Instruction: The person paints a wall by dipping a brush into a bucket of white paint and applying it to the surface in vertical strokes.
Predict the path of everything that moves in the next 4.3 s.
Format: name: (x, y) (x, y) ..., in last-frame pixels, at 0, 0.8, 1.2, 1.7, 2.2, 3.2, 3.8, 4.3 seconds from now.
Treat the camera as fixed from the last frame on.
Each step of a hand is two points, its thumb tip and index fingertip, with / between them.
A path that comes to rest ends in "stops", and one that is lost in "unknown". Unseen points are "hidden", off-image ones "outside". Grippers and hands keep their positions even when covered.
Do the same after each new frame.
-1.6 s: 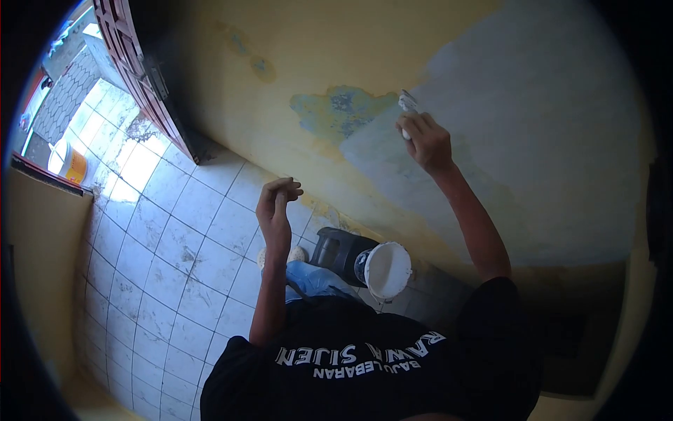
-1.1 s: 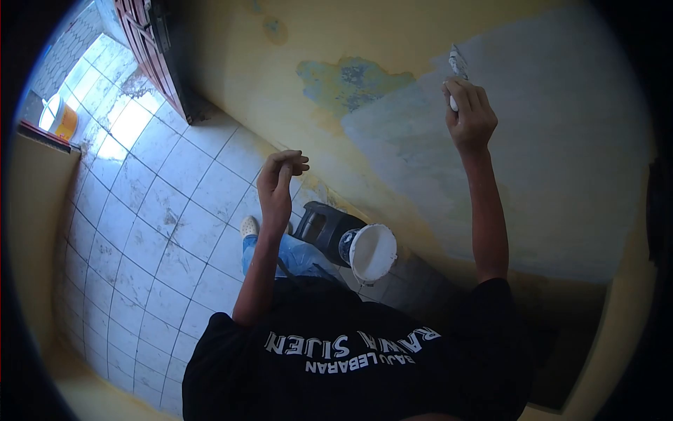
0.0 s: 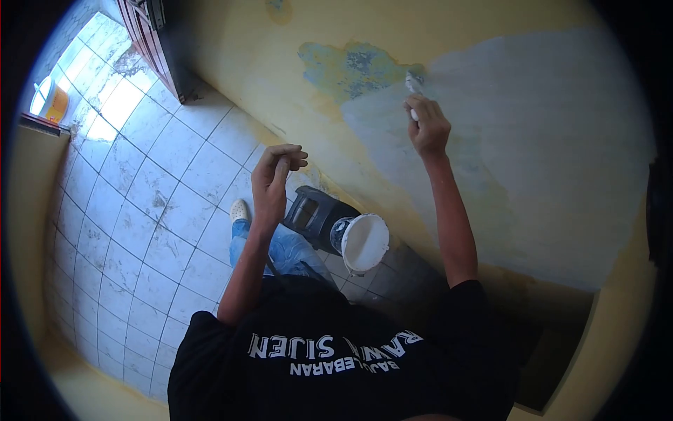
paintbrush with white bristles: (412, 92) (436, 79) (465, 64) (577, 72) (421, 83) (421, 78) (338, 213) hidden
left hand: (287, 158)/(297, 148) (292, 144)/(303, 136) (304, 140)/(316, 132) (336, 127)/(349, 120) unknown
right hand: (417, 107)/(413, 103) (441, 96)/(435, 91) (455, 78)/(454, 75) (569, 82)/(569, 77) (432, 90)/(428, 84) (420, 92)/(416, 88) (331, 223)/(330, 220) (295, 400)/(296, 399)

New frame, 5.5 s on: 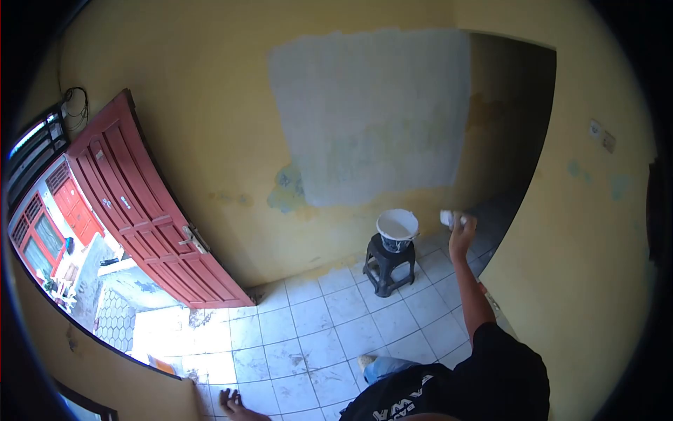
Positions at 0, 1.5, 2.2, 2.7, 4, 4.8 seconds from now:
paintbrush with white bristles: (453, 219) (409, 207) (399, 223) (395, 225) (408, 216) (402, 224)
left hand: (230, 397)/(224, 389) (373, 171)/(376, 173) (364, 174)/(367, 176) (358, 178)/(361, 180) (361, 178)/(364, 180) (357, 184)/(360, 185)
right hand: (457, 217)/(458, 215) (414, 205)/(416, 210) (399, 221)/(400, 222) (394, 223)/(396, 225) (410, 213)/(411, 215) (404, 223)/(405, 222)

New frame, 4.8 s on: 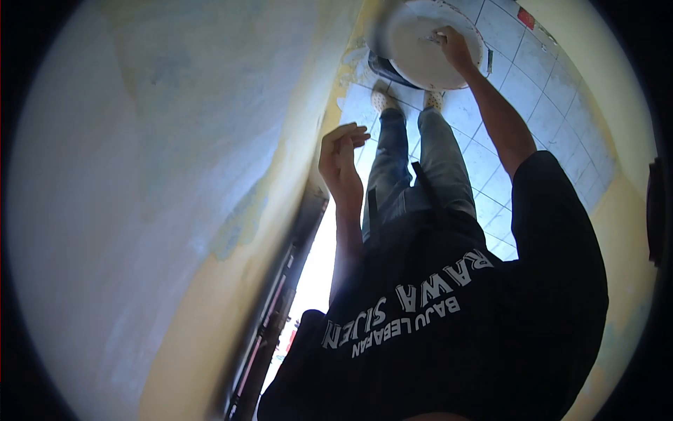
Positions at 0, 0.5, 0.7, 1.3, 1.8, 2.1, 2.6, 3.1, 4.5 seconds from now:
paintbrush with white bristles: (435, 38) (444, 39) (445, 53) (439, 53) (435, 49) (441, 49) (445, 38) (447, 67) (240, 302)
left hand: (348, 138)/(352, 125) (381, 136)/(384, 122) (379, 146)/(382, 129) (379, 163)/(380, 148) (383, 163)/(386, 149) (396, 163)/(398, 149) (402, 167)/(406, 152) (347, 217)/(353, 204) (225, 344)/(225, 346)
right hand: (438, 34)/(435, 30) (440, 27)/(443, 28) (453, 29)/(456, 35) (434, 51)/(433, 48) (423, 36)/(428, 39) (433, 21)/(440, 28) (432, 21)/(438, 17) (482, 64)/(465, 61) (274, 310)/(261, 304)

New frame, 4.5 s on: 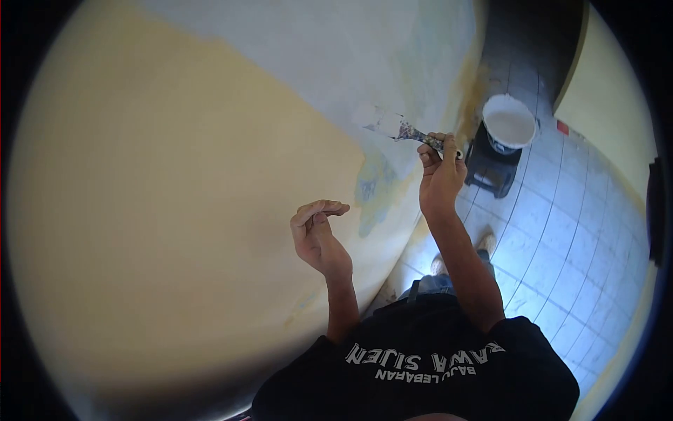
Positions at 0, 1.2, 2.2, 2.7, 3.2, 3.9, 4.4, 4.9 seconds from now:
paintbrush with white bristles: (408, 131) (408, 167) (423, 158) (435, 192) (438, 186) (425, 181) (402, 176) (425, 177)
left hand: (315, 210)/(319, 201) (341, 193)/(343, 178) (400, 197)/(403, 178) (413, 198)/(415, 180) (424, 209)/(429, 192) (431, 216)/(435, 198) (433, 218)/(438, 200) (414, 217)/(421, 200)
right hand: (452, 132)/(435, 133) (436, 169)/(426, 170) (441, 166)/(432, 164) (449, 191)/(443, 191) (456, 187)/(447, 187) (448, 182)/(438, 182) (428, 184)/(420, 181) (447, 178)/(437, 178)

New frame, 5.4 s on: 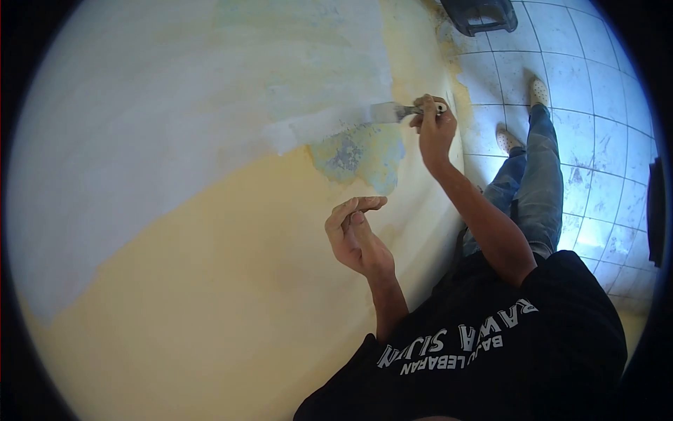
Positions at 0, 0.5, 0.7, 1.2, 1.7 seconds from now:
paintbrush with white bristles: (402, 111) (383, 105) (308, 124) (358, 111) (393, 103)
right hand: (423, 96)/(414, 100) (417, 88)/(406, 94) (359, 85)/(347, 97) (399, 88)/(387, 94) (419, 85)/(409, 91)

